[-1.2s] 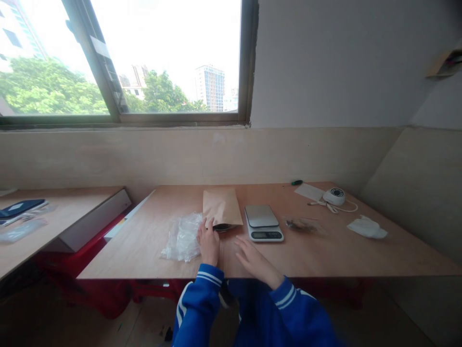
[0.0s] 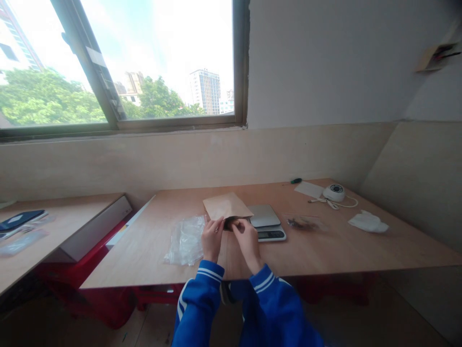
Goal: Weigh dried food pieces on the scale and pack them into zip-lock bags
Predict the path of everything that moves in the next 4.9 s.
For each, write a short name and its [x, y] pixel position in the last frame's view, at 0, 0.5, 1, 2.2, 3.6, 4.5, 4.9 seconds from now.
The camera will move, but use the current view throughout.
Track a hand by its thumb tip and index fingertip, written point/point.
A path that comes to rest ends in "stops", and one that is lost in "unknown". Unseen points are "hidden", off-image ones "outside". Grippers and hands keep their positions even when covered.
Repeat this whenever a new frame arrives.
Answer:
brown and black dried chunk: [235, 226] [269, 214] [269, 218] [269, 218] [269, 218] hidden hidden
dark brown dried chunk: hidden hidden hidden [243, 224] [259, 216] stops
round cream dried slice: hidden hidden hidden hidden hidden [268, 215] [261, 204]
right hand: [235, 224]/[234, 223] [270, 214]/[272, 214] [237, 232]/[228, 221] [246, 228]/[246, 219] [233, 233]/[228, 226] [273, 211]/[269, 208] [261, 204]/[260, 202]

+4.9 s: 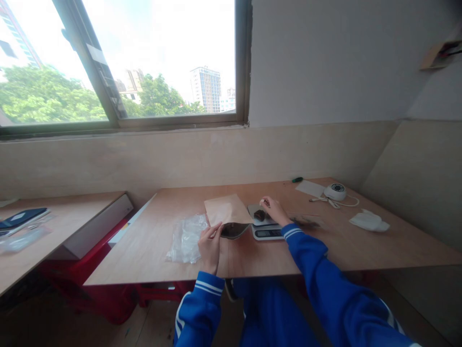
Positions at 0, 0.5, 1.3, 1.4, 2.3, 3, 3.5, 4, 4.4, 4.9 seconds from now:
flat tan dried slice: hidden hidden hidden hidden hidden [239, 232] [268, 210] [264, 211] [275, 217] [275, 214]
right hand: [263, 203]/[262, 201] [262, 209]/[260, 205] [274, 212]/[267, 206] [273, 216]/[265, 212] [230, 235]/[227, 233] [238, 232]/[235, 230] [270, 205]/[267, 206] [262, 201]/[259, 202] [278, 211]/[275, 211] [275, 212]/[273, 213]

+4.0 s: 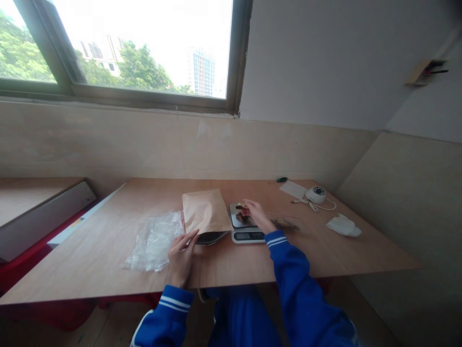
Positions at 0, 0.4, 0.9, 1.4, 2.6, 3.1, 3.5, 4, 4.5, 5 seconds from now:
flat tan dried slice: [245, 212] [256, 219] stops
pale beige dried piece: hidden hidden hidden hidden hidden hidden hidden [218, 233] [222, 233] [239, 225]
left hand: [197, 237]/[197, 231] [198, 237]/[197, 230] [199, 238]/[197, 230] [198, 235]/[196, 230] [197, 233]/[195, 229] [200, 227]/[200, 222] [211, 230]/[210, 227] [208, 231]/[207, 226] [203, 231]/[203, 226] [195, 235]/[194, 229]
right hand: [245, 201]/[242, 202] [260, 213]/[257, 212] [257, 214]/[254, 214] [271, 219]/[265, 219] [265, 220]/[264, 218] [215, 241]/[206, 233] [224, 228]/[218, 230] [220, 231]/[215, 232] [229, 239]/[226, 233] [248, 228]/[240, 225]

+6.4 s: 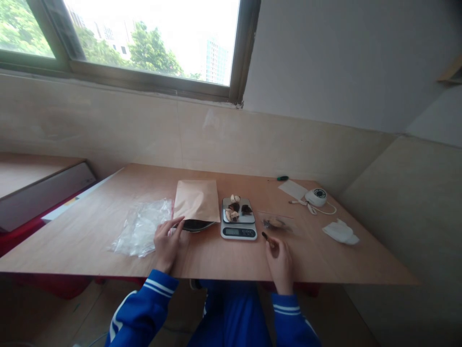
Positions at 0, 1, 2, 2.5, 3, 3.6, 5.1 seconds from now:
brown and black dried chunk: [246, 209] [246, 209] [246, 209] [245, 208] [248, 198] hidden hidden
dark brown dried chunk: [234, 207] [234, 207] [234, 207] [234, 207] [234, 207] [232, 208] [213, 208]
pale beige dried piece: [232, 215] [232, 215] [232, 215] [232, 215] [232, 215] [233, 214] [216, 210]
clear zip-lock bag: hidden [156, 222] [221, 217] [209, 207] [215, 213] [210, 214] [206, 214]
left hand: [183, 223]/[183, 219] [165, 227]/[165, 229] [219, 239]/[219, 234] [207, 213]/[206, 200] [214, 222]/[214, 213] [208, 220]/[208, 213] [207, 221]/[205, 215]
right hand: [268, 243]/[270, 239] [278, 245]/[278, 239] [234, 238]/[232, 237] [248, 211]/[246, 201] [247, 203]/[249, 195] [231, 213]/[230, 201] [218, 209]/[218, 202]

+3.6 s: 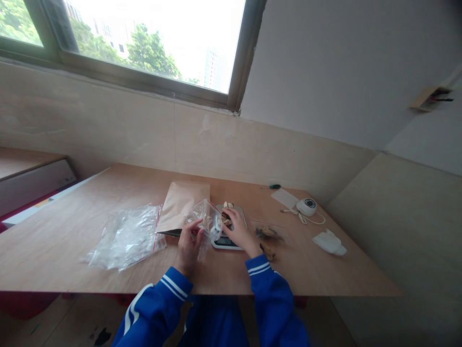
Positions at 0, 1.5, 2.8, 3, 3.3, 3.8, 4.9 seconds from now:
dark brown dried chunk: [225, 216] [206, 217] hidden hidden hidden hidden hidden
round cream dried slice: [228, 205] [228, 205] [230, 199] [221, 199] [215, 207] [205, 221] [215, 246]
pale beige dried piece: [227, 223] [210, 218] hidden hidden hidden hidden hidden
clear zip-lock bag: [203, 222] [198, 221] [202, 223] [202, 223] [202, 225] [211, 230] [222, 250]
left hand: [200, 228]/[200, 220] [199, 229]/[197, 223] [198, 230]/[197, 223] [197, 230]/[196, 223] [196, 230]/[194, 224] [204, 238]/[206, 225] [203, 229]/[203, 227]
right hand: [224, 221]/[223, 209] [211, 217]/[211, 209] [230, 201]/[231, 198] [224, 202]/[224, 197] [219, 219]/[222, 211] [222, 225]/[224, 215] [245, 239]/[238, 235]

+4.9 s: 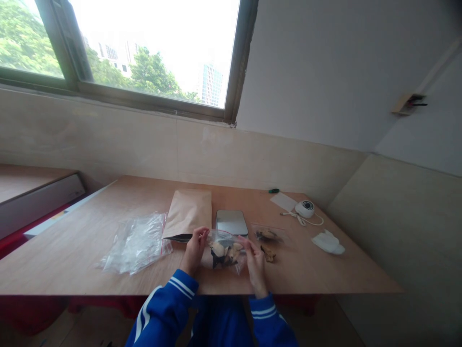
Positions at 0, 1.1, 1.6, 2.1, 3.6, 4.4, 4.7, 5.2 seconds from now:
left hand: [206, 233]/[206, 231] [209, 234]/[208, 239] [210, 235]/[211, 235] [210, 236]/[211, 236] [209, 238]/[209, 238] [212, 241]/[212, 242] stops

